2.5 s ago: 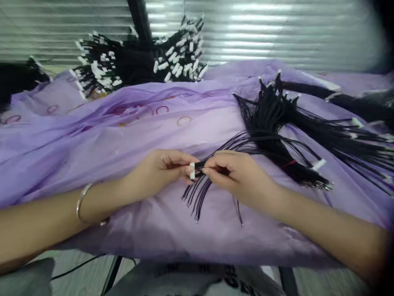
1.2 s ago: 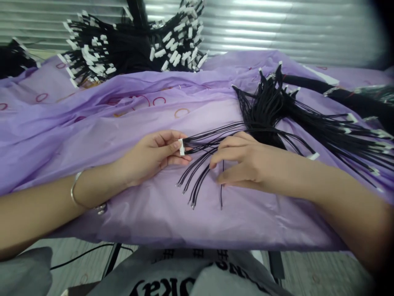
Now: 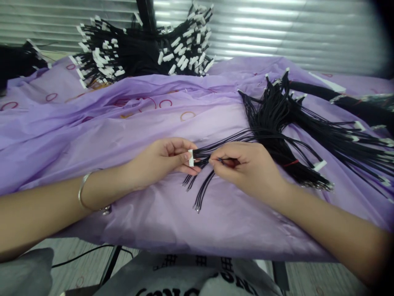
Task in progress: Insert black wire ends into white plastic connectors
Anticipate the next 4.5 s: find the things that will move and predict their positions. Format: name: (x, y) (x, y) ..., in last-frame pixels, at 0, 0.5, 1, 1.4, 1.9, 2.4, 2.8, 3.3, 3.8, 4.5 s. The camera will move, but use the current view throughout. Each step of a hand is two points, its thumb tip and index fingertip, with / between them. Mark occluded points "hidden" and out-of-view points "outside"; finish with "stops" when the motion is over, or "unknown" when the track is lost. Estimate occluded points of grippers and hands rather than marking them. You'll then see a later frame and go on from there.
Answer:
right hand: (214, 162)/(211, 167) (209, 161)/(206, 166) (208, 188)/(209, 188) (206, 189)/(207, 193) (215, 163)/(219, 170) (215, 166)/(218, 172) (214, 162)/(217, 169) stops

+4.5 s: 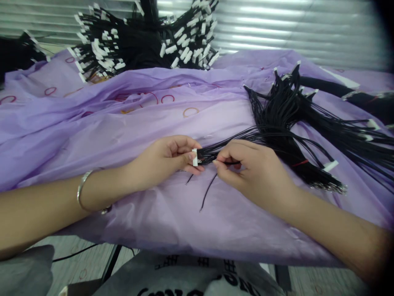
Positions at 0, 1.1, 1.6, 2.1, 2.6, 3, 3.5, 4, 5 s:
black wire harness with white connector: (219, 147) (218, 147) (219, 147) (223, 145) (233, 137) (234, 135) (236, 136) (236, 133) (215, 138)
left hand: (201, 155)/(205, 153) (200, 157)/(204, 155) (199, 156)/(204, 154) (201, 157)/(204, 153) (205, 161)/(210, 148) (203, 163)/(209, 155) (203, 168)/(214, 148) (205, 166)/(216, 145) (181, 131)/(184, 134)
right hand: (221, 163)/(222, 168) (213, 161)/(213, 167) (209, 161)/(210, 168) (209, 162)/(209, 167) (214, 159)/(214, 165) (213, 159)/(210, 168) (216, 161)/(213, 167) (216, 156)/(213, 163) (210, 175)/(210, 174)

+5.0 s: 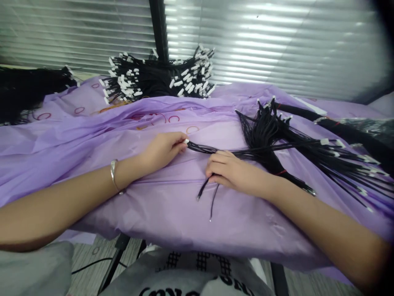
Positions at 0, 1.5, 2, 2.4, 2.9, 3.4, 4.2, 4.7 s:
black wire harness with white connector: (212, 150) (211, 170) (212, 170) (212, 170) (211, 172) (211, 172) (207, 171) (204, 173)
left hand: (186, 145)/(188, 147) (201, 171)/(204, 173) (202, 171)/(206, 174) (201, 171)/(206, 173) (202, 172)/(207, 174) stops
right hand: (209, 180)/(209, 180) (220, 174)/(223, 182) (220, 174)/(222, 179) (219, 175)/(222, 181) (218, 174)/(220, 182) (218, 172)/(221, 182) (209, 175)/(210, 180) (208, 173)/(210, 180)

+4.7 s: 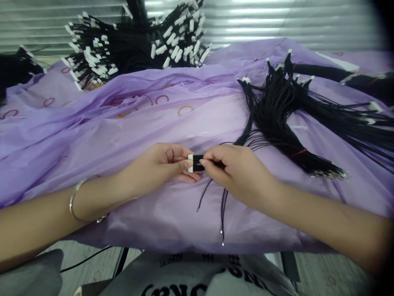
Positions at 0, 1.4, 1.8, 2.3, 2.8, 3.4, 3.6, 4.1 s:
black wire harness with white connector: (201, 163) (205, 154) (205, 155) (204, 155) (204, 155) (202, 157) stops
left hand: (197, 165)/(202, 167) (194, 156)/(197, 160) (195, 158)/(198, 160) (195, 157)/(198, 161) (193, 157)/(201, 159) (194, 159)/(199, 161) stops
right hand: (206, 163)/(209, 171) (212, 159)/(214, 164) (215, 159)/(216, 166) (214, 159)/(215, 167) (214, 158)/(216, 166) (210, 159)/(213, 165) (207, 163)/(207, 168) (205, 162)/(206, 165)

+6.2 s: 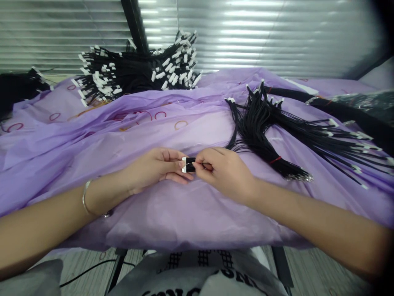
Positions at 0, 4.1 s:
left hand: (191, 166)/(195, 168) (282, 85)/(281, 95)
right hand: (197, 164)/(199, 167) (268, 91)/(268, 97)

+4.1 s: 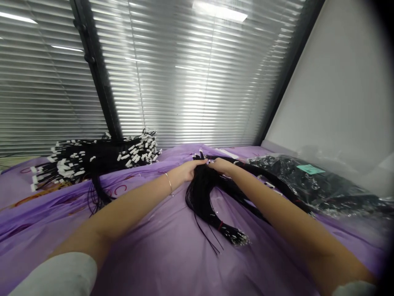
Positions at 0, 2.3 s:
large bundle of black wires with white connectors: (205, 183) (146, 152)
left hand: (209, 162)/(212, 167) (155, 111)/(154, 102)
right hand: (206, 164)/(208, 166) (168, 114)/(169, 103)

